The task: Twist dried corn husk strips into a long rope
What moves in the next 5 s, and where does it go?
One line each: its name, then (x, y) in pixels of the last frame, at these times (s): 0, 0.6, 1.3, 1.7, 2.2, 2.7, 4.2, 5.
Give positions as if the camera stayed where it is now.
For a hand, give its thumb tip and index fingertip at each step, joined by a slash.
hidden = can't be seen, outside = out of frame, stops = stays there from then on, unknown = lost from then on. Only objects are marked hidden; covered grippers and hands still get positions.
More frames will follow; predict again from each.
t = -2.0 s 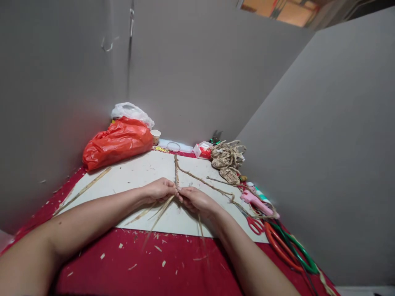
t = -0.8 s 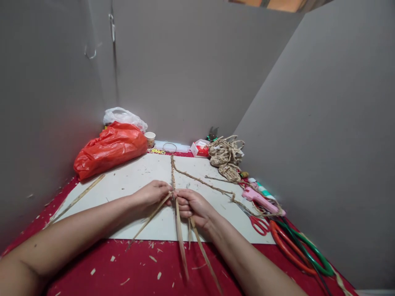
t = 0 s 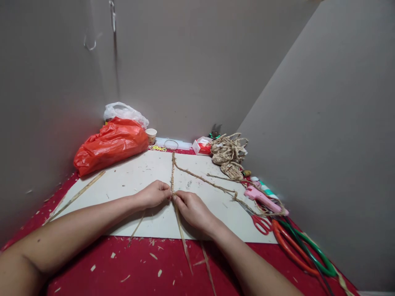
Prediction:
braided corn husk rope: (172, 181) (173, 181) (174, 180) (173, 181) (173, 181) (174, 181) (166, 187) (170, 184)
left hand: (172, 195)/(169, 201) (176, 195)/(173, 202) (178, 192)/(172, 197) (175, 197)/(173, 204) (169, 212)/(170, 207) (174, 188)/(173, 192) (169, 205)/(167, 210) (176, 200)/(170, 204)
right hand: (174, 198)/(173, 204) (171, 203)/(171, 213) (174, 188)/(175, 200) (174, 194)/(182, 204) (172, 194)/(185, 206) (173, 194)/(176, 200) (170, 211)/(175, 216) (165, 214)/(177, 230)

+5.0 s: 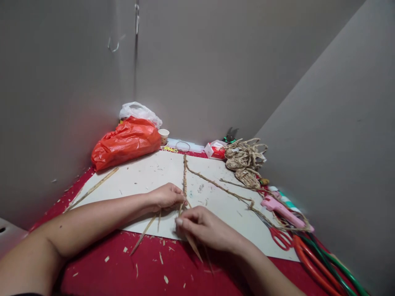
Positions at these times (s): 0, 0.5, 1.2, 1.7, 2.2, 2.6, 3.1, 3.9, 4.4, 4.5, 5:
braided corn husk rope: (185, 184) (186, 184) (185, 184) (188, 184) (186, 184) (186, 183) (187, 184) (187, 184) (186, 183) (185, 183) (187, 174)
left hand: (190, 202)/(184, 204) (192, 200)/(187, 209) (180, 217)/(181, 213) (187, 188)/(186, 194) (186, 199)/(183, 206) (186, 201)/(184, 208) (191, 203)/(181, 206) (192, 202)/(188, 210) (182, 210)/(180, 212) (177, 215)/(180, 211) (192, 198)/(191, 206)
right hand: (180, 215)/(191, 232) (184, 194)/(187, 211) (184, 199)/(196, 211) (188, 199)/(189, 204) (186, 202)/(187, 212) (192, 204)/(195, 213) (185, 220)/(189, 236) (186, 198)/(196, 211) (185, 198)/(198, 211) (184, 199)/(197, 211) (186, 199)/(189, 206)

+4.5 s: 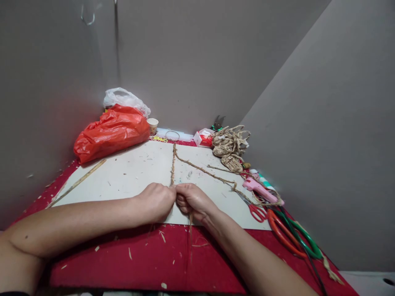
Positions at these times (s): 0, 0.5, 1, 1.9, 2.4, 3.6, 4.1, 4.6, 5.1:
braided corn husk rope: (173, 171) (174, 162) (173, 172) (173, 178) (165, 181) (172, 175) stops
wide dried corn husk strip: (80, 180) (80, 180) (80, 180) (80, 180) (80, 180) (80, 180) (80, 180) (80, 180) (108, 191)
left hand: (165, 202)/(169, 198) (178, 184)/(178, 192) (173, 186)/(170, 196) (171, 194)/(165, 199) (168, 192)/(164, 196) (169, 192)/(169, 196) (168, 204)/(166, 199) (166, 185)/(163, 195) (104, 159)/(99, 159)
right hand: (172, 186)/(184, 196) (173, 186)/(176, 192) (172, 188)/(175, 197) (171, 198)/(169, 205) outside (168, 187)/(177, 197) (169, 188)/(178, 199) (170, 190)/(174, 193) (169, 191)/(174, 194)

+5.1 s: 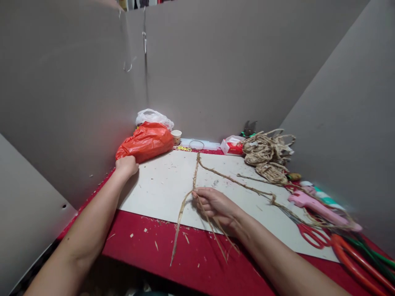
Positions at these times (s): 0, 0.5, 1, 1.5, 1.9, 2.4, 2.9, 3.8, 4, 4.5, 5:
wide dried corn husk strip: (139, 191) (171, 205) (185, 238) (189, 241) (189, 207) (186, 206) (195, 231) (202, 242) (205, 244) (232, 219) (220, 210)
left hand: (138, 164)/(134, 164) (175, 180)/(172, 177) (191, 193)/(189, 197) (194, 196)/(190, 197) (178, 162)/(173, 164) (108, 119)/(108, 118) (192, 186)/(195, 185) (197, 190)/(192, 195) (198, 191)/(195, 193) (195, 191)/(190, 191) (198, 190)/(191, 190)
right hand: (193, 194)/(198, 197) (192, 190)/(197, 197) (191, 189)/(197, 198) (190, 192)/(199, 199) (190, 193)/(196, 199) (196, 199)/(203, 205) (196, 191)/(204, 197) (195, 196)/(203, 203) (196, 200)/(207, 205) (232, 194)/(235, 197) (223, 179)/(225, 178)

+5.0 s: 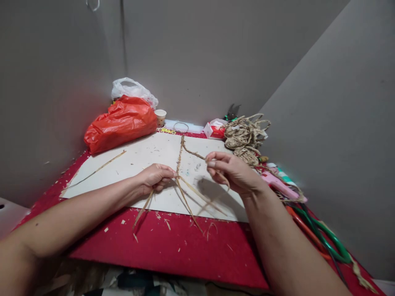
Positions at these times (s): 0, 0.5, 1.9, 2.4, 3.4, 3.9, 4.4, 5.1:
wide dried corn husk strip: (201, 196) (199, 198) (192, 180) (223, 226) (207, 226) (204, 234) hidden hidden
right hand: (207, 164)/(209, 163) (181, 181)/(183, 178) (200, 184)/(206, 190) (191, 177)/(194, 182) (186, 173)/(186, 177) (178, 185)/(180, 194) (174, 193)/(175, 202) (176, 175)/(175, 184)

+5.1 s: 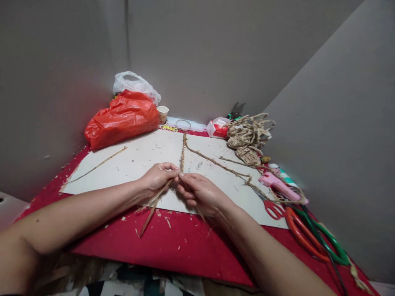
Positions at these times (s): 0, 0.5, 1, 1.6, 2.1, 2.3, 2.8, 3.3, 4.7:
left hand: (182, 175)/(179, 175) (181, 172)/(182, 177) (173, 177)/(171, 184) (180, 172)/(179, 180) (178, 176)/(179, 186) (177, 179)/(178, 187) (178, 182)/(176, 187) (182, 183)/(177, 192) (178, 181)/(174, 191)
right hand: (177, 172)/(176, 182) (179, 174)/(183, 185) (178, 176)/(180, 185) (178, 179)/(184, 184) (178, 180)/(181, 186) (179, 182)/(180, 190) (187, 185)/(189, 194) (175, 186)/(173, 194) (180, 179)/(182, 191)

